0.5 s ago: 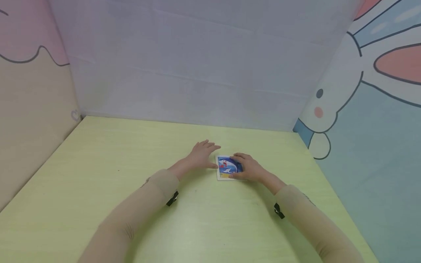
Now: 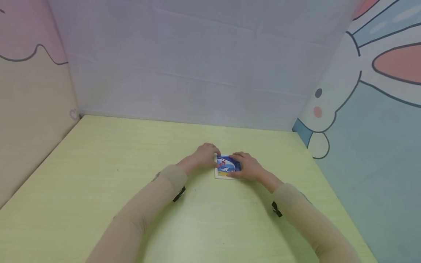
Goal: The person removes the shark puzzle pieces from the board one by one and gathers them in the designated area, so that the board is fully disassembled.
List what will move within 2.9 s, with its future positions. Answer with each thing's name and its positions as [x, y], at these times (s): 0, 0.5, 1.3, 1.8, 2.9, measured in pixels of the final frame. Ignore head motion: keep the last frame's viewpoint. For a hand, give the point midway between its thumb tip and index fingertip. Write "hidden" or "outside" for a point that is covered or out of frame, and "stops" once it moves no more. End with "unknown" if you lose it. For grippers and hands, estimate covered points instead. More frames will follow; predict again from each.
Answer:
blue and white corner puzzle piece: [220, 159] [220, 159] [219, 157] [220, 157] [194, 145]
left hand: [219, 161] [219, 161] [217, 160] [218, 156] [192, 140]

